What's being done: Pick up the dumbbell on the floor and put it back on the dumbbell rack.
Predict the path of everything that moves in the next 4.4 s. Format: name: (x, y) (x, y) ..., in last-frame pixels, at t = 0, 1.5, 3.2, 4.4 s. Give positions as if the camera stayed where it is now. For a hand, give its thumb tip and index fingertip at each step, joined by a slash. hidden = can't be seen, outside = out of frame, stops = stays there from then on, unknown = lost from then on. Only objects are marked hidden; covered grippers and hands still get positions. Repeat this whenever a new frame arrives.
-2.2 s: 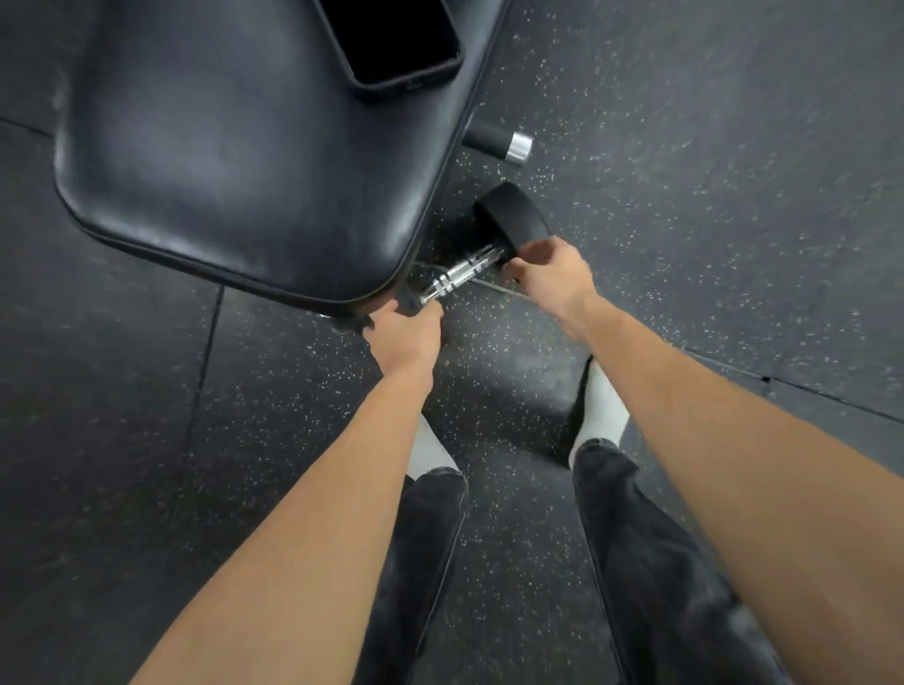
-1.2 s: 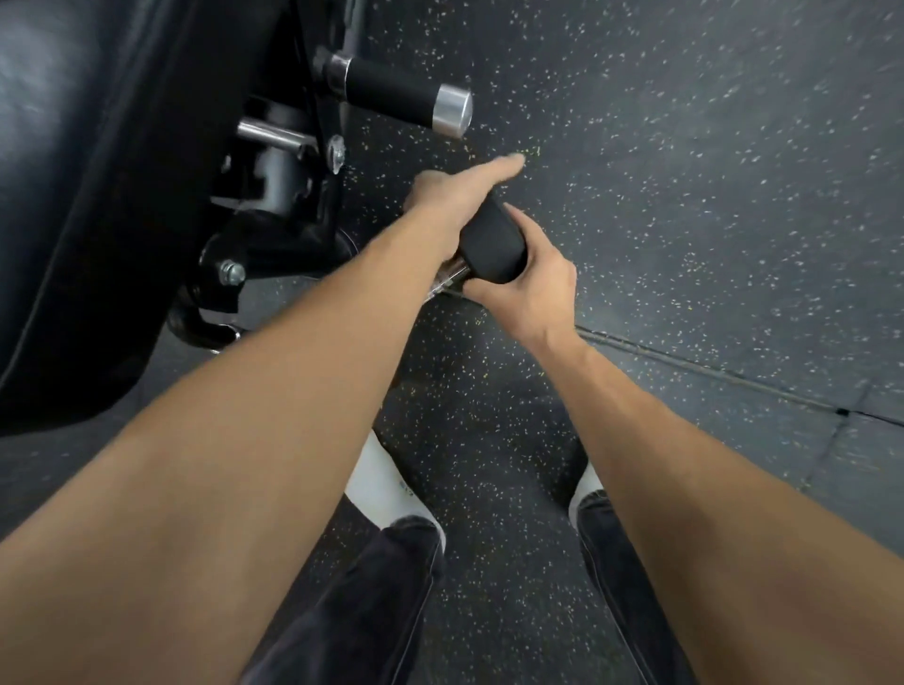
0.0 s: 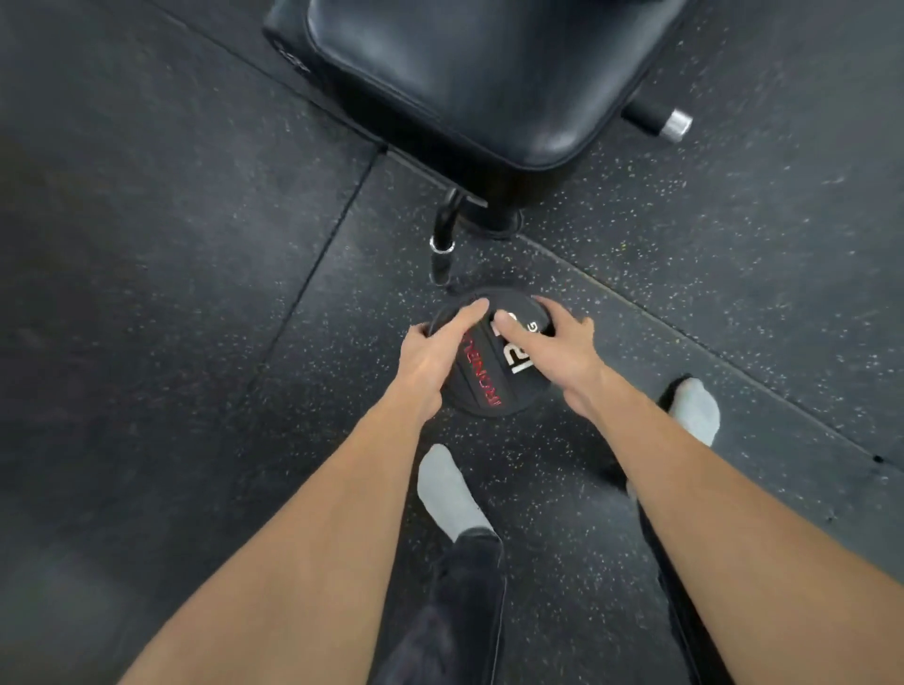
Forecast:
black 12.5 kg dumbbell: (493, 352) (224, 581) hidden hidden
left hand: (495, 303)/(456, 326) (14, 682)/outside unknown
right hand: (493, 312)/(524, 293) outside/(73, 602) unknown

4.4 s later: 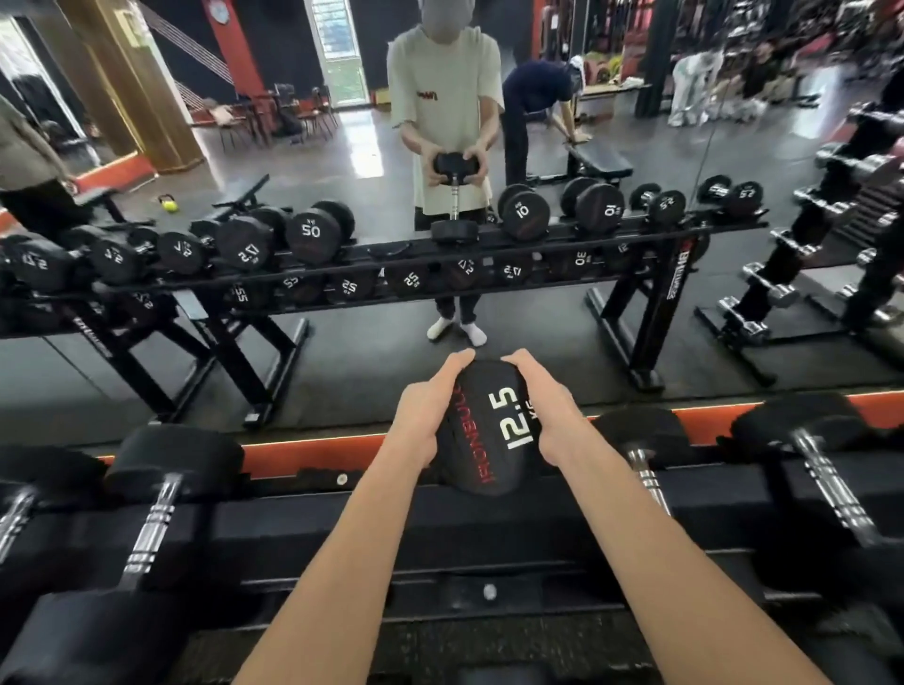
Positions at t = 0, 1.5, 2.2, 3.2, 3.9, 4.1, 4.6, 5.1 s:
black 12.5 kg dumbbell: (486, 427) (480, 516) stops
left hand: (481, 354)/(481, 388) (463, 654)/(455, 570) outside unknown
right hand: (496, 363)/(490, 386) (517, 556)/(504, 574) outside unknown

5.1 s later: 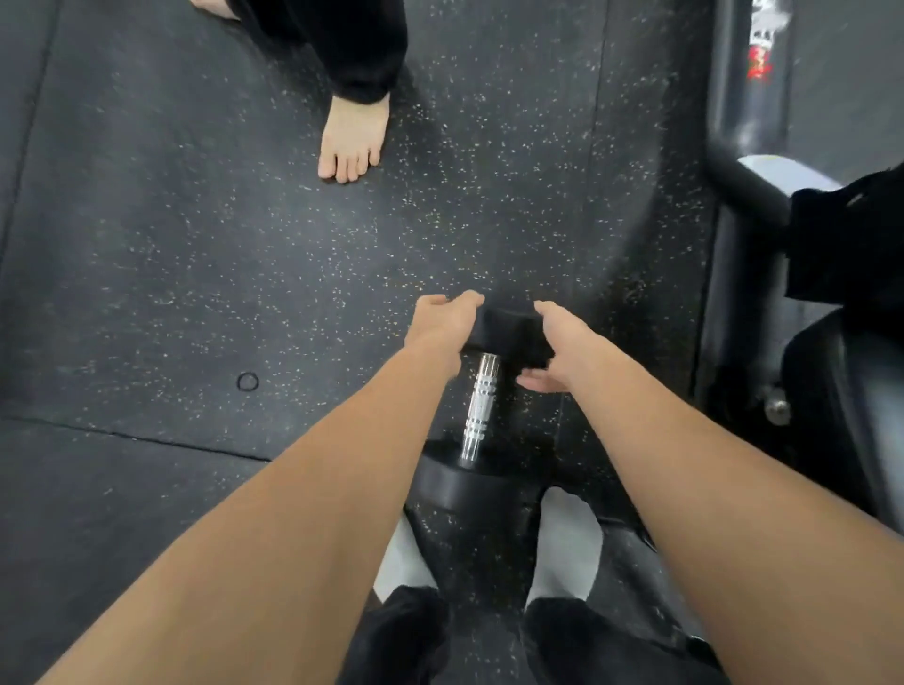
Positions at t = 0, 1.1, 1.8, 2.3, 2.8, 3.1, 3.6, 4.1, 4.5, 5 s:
black 12.5 kg dumbbell: (480, 407) (474, 497) (460, 604) (436, 656) outside hidden hidden hidden hidden hidden
left hand: (483, 295)/(455, 303) (441, 511)/(421, 456) (380, 583)/(409, 598) (328, 661)/outside unknown
right hand: (529, 307)/(533, 330) (505, 506)/(490, 485) (496, 571)/(483, 576) (441, 604)/(438, 608) unknown

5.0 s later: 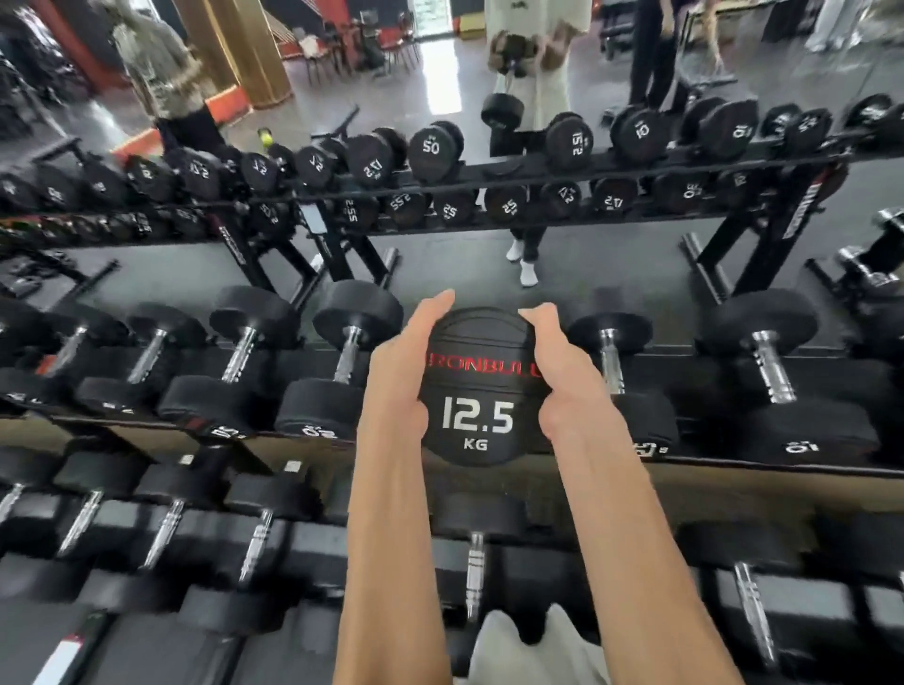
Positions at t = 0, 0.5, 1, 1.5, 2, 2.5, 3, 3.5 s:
black 12.5 kg dumbbell: (480, 386) (474, 318) (476, 330) (478, 341) (469, 354) stops
left hand: (466, 293)/(460, 315) (454, 235)/(456, 270) (450, 272)/(457, 306) (453, 359)/(453, 381) (432, 382)/(445, 383) (432, 392)/(445, 390) (443, 379)/(454, 395) (450, 376)/(448, 387)
right hand: (520, 313)/(511, 338) (498, 262)/(488, 280) (499, 284)/(501, 305) (521, 365)/(510, 369) (520, 392)/(489, 394) (512, 385)/(486, 393) (496, 374)/(487, 398) (492, 378)/(492, 387)

